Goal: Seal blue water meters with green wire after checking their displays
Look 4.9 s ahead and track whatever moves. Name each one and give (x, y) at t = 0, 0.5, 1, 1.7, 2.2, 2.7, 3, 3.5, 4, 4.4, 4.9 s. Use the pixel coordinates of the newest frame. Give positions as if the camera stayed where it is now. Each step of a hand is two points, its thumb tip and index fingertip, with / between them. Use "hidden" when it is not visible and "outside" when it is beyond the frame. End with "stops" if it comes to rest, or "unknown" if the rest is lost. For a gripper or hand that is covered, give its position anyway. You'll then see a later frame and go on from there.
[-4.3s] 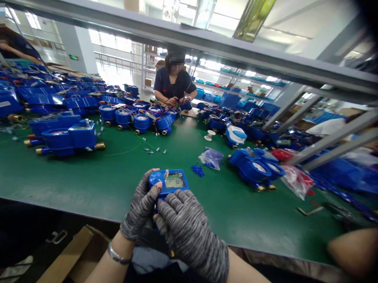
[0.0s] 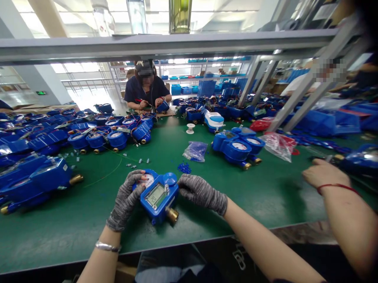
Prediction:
blue water meter with LCD: (155, 194) (155, 195) (154, 195) (151, 211) (133, 196) (117, 185) (122, 180) (130, 173) stops
blue water meter with LCD: (231, 149) (231, 149) (231, 149) (231, 149) (230, 160) (229, 173) (210, 198) (164, 208) stops
left hand: (144, 184)/(146, 180) (145, 184)/(146, 181) (144, 184)/(145, 182) (142, 228)/(136, 195) unknown
right hand: (180, 190)/(178, 190) (181, 199)/(176, 196) (173, 192)/(177, 199) (202, 163)/(201, 161) unknown

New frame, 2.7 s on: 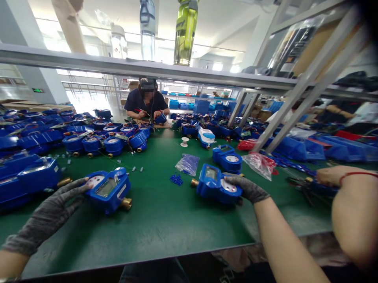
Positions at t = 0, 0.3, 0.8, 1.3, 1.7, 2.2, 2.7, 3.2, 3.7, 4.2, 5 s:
blue water meter with LCD: (108, 191) (113, 187) (124, 180) stops
blue water meter with LCD: (217, 186) (198, 210) (153, 217) (154, 218) (154, 219) (153, 216) (151, 217) (147, 216) (149, 214) (153, 215) (153, 213)
left hand: (87, 199)/(93, 185) (94, 184)/(99, 174) (133, 191)/(133, 178) (139, 237)/(141, 204) (139, 232)/(141, 206) (139, 232)/(141, 207) (150, 234)/(139, 206) (150, 231)/(140, 207) (151, 228)/(141, 205) (150, 224)/(141, 202) (149, 224)/(141, 202)
right hand: (224, 175)/(222, 174) (205, 195)/(197, 190) (168, 201)/(163, 198) (196, 190)/(194, 189) (201, 181)/(198, 174) (185, 181)/(183, 181) (177, 192)/(176, 191) (160, 226)/(161, 229) (158, 242)/(155, 235) (184, 183)/(182, 182) (184, 182)/(182, 183)

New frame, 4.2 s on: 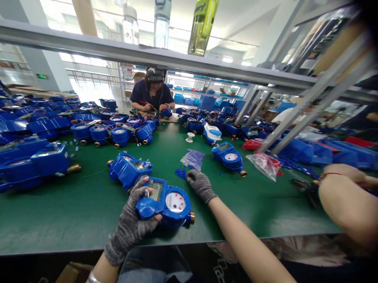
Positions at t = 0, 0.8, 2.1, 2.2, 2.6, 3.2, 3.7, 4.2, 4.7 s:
left hand: (159, 212)/(151, 191) (159, 212)/(151, 191) (158, 215)/(150, 193) (157, 218)/(150, 194) (159, 215)/(157, 189) (177, 229)/(158, 201) (169, 224)/(154, 199) (168, 223)/(159, 203) (167, 223)/(155, 202)
right hand: (189, 177)/(187, 176) (189, 176)/(187, 177) (175, 195)/(170, 191) (178, 198)/(170, 191) (185, 201)/(178, 195) (192, 207)/(185, 198) (190, 174)/(187, 172) (189, 173)/(185, 170) (190, 174)/(188, 174)

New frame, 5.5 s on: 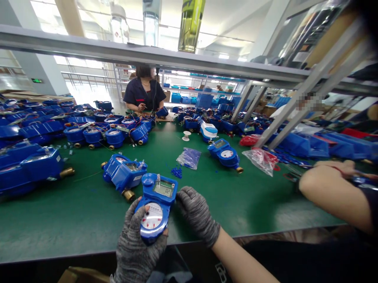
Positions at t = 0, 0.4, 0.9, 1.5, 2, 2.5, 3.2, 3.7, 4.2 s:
blue water meter with LCD: (157, 206) (156, 206) (156, 206) (165, 203) (164, 203) (179, 201) stops
left hand: (161, 225)/(148, 207) (159, 224)/(147, 208) (158, 224)/(147, 208) (159, 221)/(154, 200) (155, 218)/(156, 198) (160, 203)/(175, 195) (166, 200)/(171, 192) stops
right hand: (178, 199)/(174, 197) (175, 190)/(173, 199) unknown

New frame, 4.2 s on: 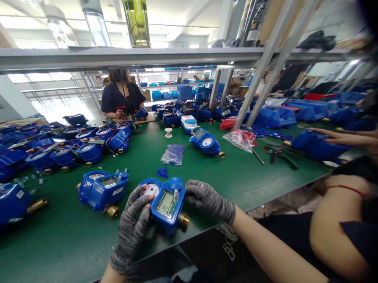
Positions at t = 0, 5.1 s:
blue water meter with LCD: (162, 201) (77, 201)
blue water meter with LCD: (205, 142) (153, 210)
left hand: (148, 207)/(152, 197) (124, 225)/(117, 201)
right hand: (188, 199)/(182, 197) (164, 162)/(159, 163)

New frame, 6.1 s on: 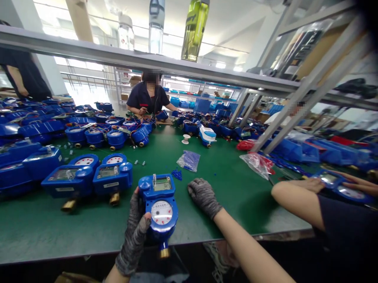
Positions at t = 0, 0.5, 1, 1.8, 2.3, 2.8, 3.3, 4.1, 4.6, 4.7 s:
left hand: (147, 208)/(139, 188) (148, 208)/(139, 188) (146, 210)/(138, 189) (148, 209)/(140, 188) (147, 210)/(137, 191) (147, 209)/(136, 190) (134, 200)/(135, 188) (143, 200)/(140, 185) stops
right hand: (190, 187)/(188, 187) (191, 187)/(188, 186) (177, 195)/(176, 198) (174, 207)/(171, 205) (197, 179)/(194, 178) (193, 180)/(192, 181) (188, 178)/(187, 178) (149, 200)/(149, 204) (144, 217)/(145, 214) (144, 217)/(145, 215)

